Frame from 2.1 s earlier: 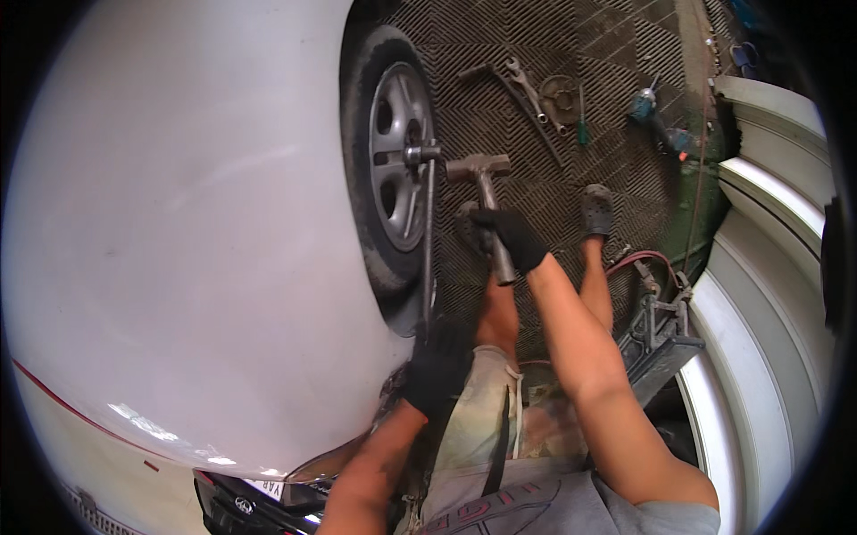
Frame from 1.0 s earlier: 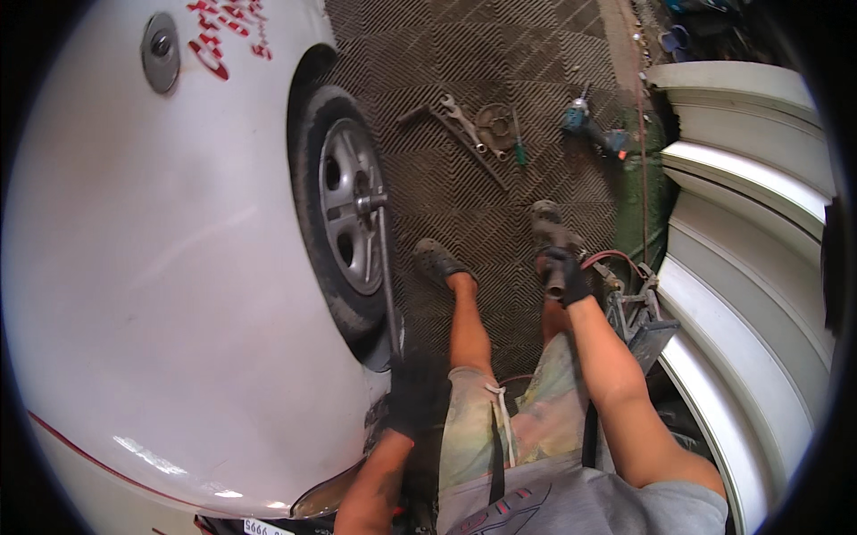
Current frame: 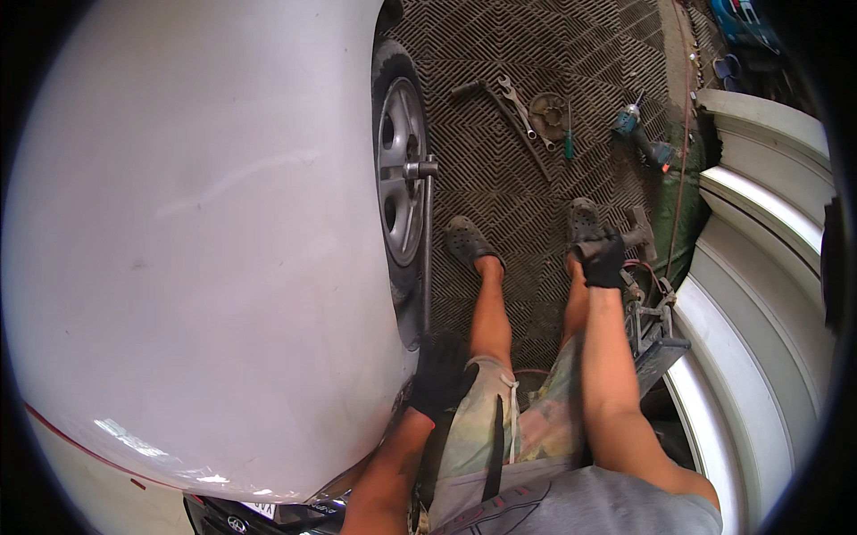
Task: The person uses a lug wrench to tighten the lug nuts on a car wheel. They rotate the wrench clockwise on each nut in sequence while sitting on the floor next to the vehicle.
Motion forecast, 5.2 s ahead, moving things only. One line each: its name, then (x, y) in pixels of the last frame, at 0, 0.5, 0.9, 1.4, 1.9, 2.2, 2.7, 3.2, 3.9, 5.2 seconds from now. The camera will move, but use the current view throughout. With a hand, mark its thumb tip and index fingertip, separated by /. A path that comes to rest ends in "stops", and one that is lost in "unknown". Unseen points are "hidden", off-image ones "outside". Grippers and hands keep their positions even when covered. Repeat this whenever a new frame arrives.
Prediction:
short-handled sledgehammer: (623, 239) (546, 226) (617, 249) (597, 250) (562, 135) (558, 50) (569, 47) stops
sliding T-bar socket wrench: (427, 251) (420, 243) (426, 209) (426, 209) (426, 209) (426, 209) (426, 209) (426, 209) (423, 208) (483, 194)
left hand: (474, 367)/(464, 344) (460, 349)/(453, 329) (455, 338)/(447, 327) (462, 315)/(460, 309) (524, 318)/(522, 313) (609, 307)/(604, 303) (584, 369)/(563, 388) (618, 441)/(616, 436) (460, 258)/(438, 253) (476, 223)/(464, 231)
right hand: (598, 221)/(591, 219) (532, 248)/(532, 255) (603, 263)/(602, 266) (596, 276)/(595, 280) (587, 158)/(583, 148) (595, 77)/(583, 60) (675, 330)/(681, 310) (699, 349)/(694, 354) (397, 190)/(406, 191) (503, 148)/(512, 147)

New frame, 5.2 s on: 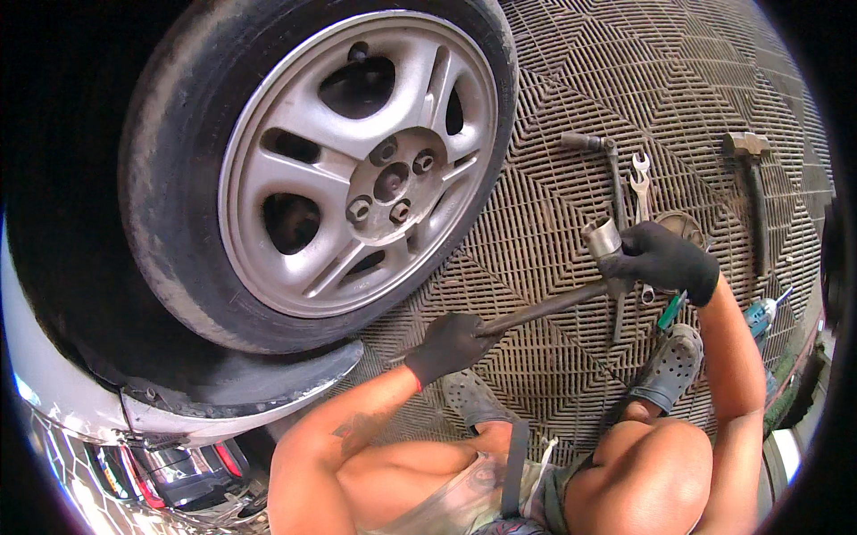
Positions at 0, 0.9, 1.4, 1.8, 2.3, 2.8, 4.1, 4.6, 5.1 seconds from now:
sliding T-bar socket wrench: (536, 310) (526, 334) (529, 305) (561, 242) (574, 152) (497, 224) (406, 194) (397, 201) (442, 193)
left hand: (499, 338)/(478, 335) (489, 356)/(467, 350) (520, 333)/(495, 341) (529, 309)/(515, 302) (550, 229)/(538, 216) (450, 332)/(431, 308) (386, 245)/(383, 192) (308, 205)/(317, 186) (393, 332)/(380, 306)
right hand: (604, 266)/(617, 274) (589, 325)/(594, 322) (541, 316)/(551, 273) (520, 264)/(514, 251) (554, 127)/(530, 105) (462, 222)/(467, 205) (412, 210)/(417, 176) (413, 216)/(414, 151) (425, 205)/(452, 175)

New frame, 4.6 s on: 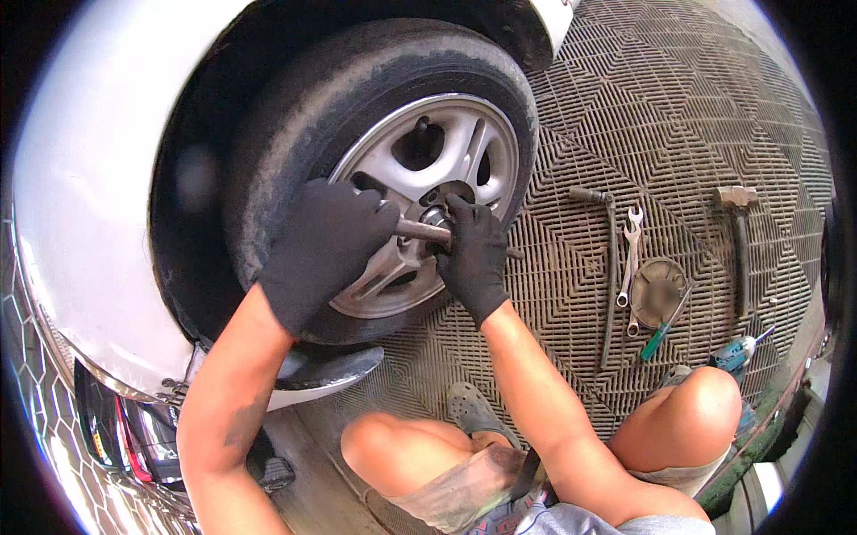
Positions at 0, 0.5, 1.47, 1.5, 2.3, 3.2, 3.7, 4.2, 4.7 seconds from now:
sliding T-bar socket wrench: (435, 234) (468, 231) (469, 228) (470, 227) (461, 238) (487, 242) (514, 274) (513, 234) (532, 256)
left hand: (372, 229)/(381, 216) (414, 340)/(406, 318) (431, 340)/(426, 333) (439, 343)/(436, 340) (407, 310)/(389, 289) (440, 331)/(438, 315) (475, 352)/(471, 317) (500, 290)/(485, 259) (486, 301)/(486, 276)
right hand: (443, 247)/(450, 195) (455, 240)/(477, 218) (472, 244)/(490, 221) (461, 244)/(480, 221) (473, 246)/(486, 212) (479, 235)/(497, 212) (498, 268)/(511, 269) (492, 241)/(498, 247) (505, 255)/(506, 252)

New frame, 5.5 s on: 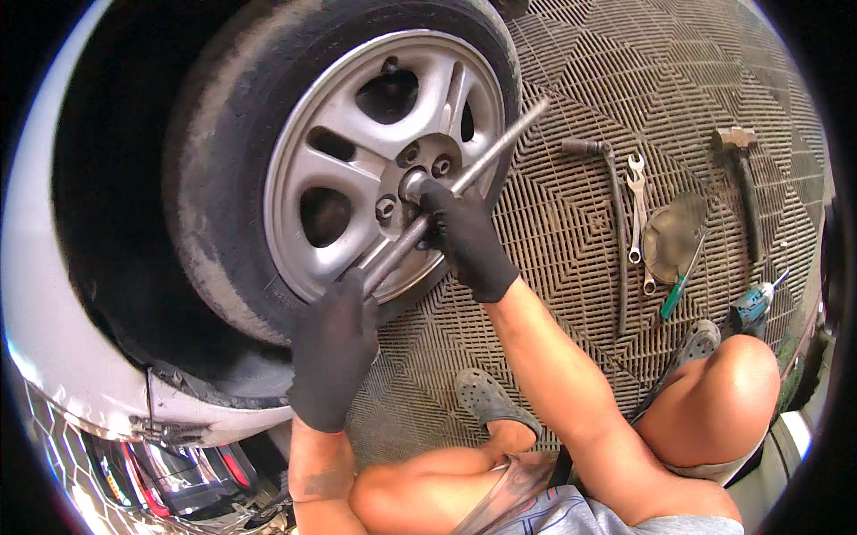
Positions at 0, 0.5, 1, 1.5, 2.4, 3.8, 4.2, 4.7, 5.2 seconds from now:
sliding T-bar socket wrench: (428, 218) (409, 213) (450, 197) (417, 202) (426, 190) (421, 214) (462, 205) (403, 191) (443, 193)
left hand: (371, 300)/(361, 277) (414, 245)/(390, 199) (433, 272)/(425, 254) (440, 265)/(430, 224) (439, 294)/(437, 275) (464, 312)/(452, 266) (423, 265)/(403, 252) (479, 328)/(469, 282) (429, 268)/(416, 255)
right hand: (422, 182)/(416, 187) (417, 206)/(413, 184) (449, 200)/(443, 200) (427, 214)/(423, 173) (406, 208)/(438, 170) (423, 212)/(416, 180) (479, 199)/(483, 175) (424, 224)/(419, 181) (448, 203)/(449, 174)

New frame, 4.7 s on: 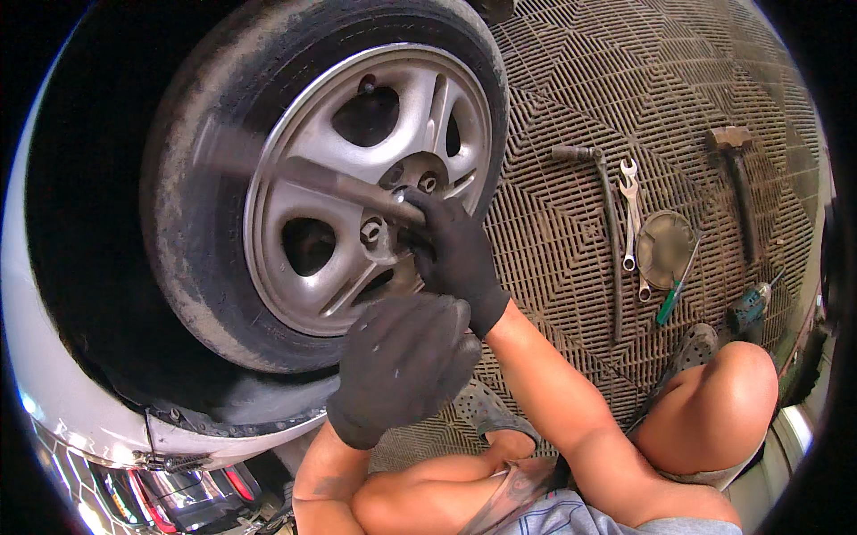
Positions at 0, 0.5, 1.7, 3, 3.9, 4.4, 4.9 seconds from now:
sliding T-bar socket wrench: (395, 207) (437, 209) (450, 214) (525, 283) (523, 271) (475, 289) (421, 242)
left hand: (475, 352)/(464, 307) (424, 285)/(410, 272) (437, 294)/(424, 265) (487, 343)/(487, 334) (476, 323)/(481, 312) (447, 319)/(442, 295) (385, 294)/(379, 266)
right hand: (417, 240)/(412, 197) (441, 220)/(442, 189) (418, 218)/(423, 193) (404, 206)/(407, 201) (401, 206)/(398, 201) (486, 254)/(480, 271) (423, 204)/(415, 204)

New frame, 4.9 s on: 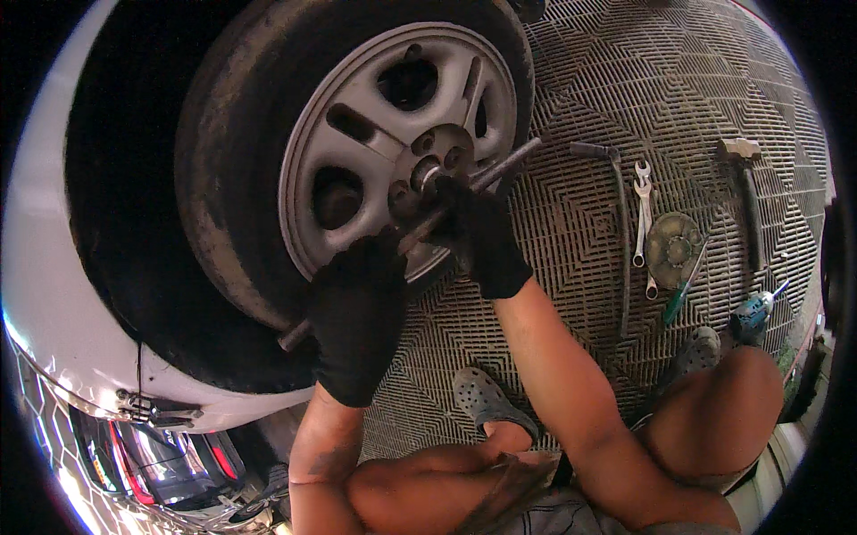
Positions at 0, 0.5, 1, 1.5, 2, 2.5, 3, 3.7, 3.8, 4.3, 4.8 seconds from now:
sliding T-bar socket wrench: (435, 218) (441, 207) (463, 204) (454, 202) (452, 204) (464, 194) (450, 189) (474, 208) (474, 209) (438, 189) (472, 175)
left hand: (397, 263)/(393, 236) (460, 271)/(457, 225) (424, 271)/(423, 249) (409, 285)/(407, 269) (442, 261)/(432, 220) (437, 265)/(425, 242) (440, 290)/(439, 265) (447, 267)/(459, 236) (451, 263)/(459, 233) (473, 286)/(482, 257) (451, 284)/(449, 258)
right hand: (440, 183)/(430, 184) (435, 199)/(434, 175) (527, 193)/(522, 184) (434, 194)/(437, 185) (433, 202)/(428, 179) (477, 202)/(489, 182) (436, 210)/(437, 172) (477, 218)/(462, 203) (460, 200)/(449, 189) (422, 196)/(427, 180) (430, 212)/(418, 189)

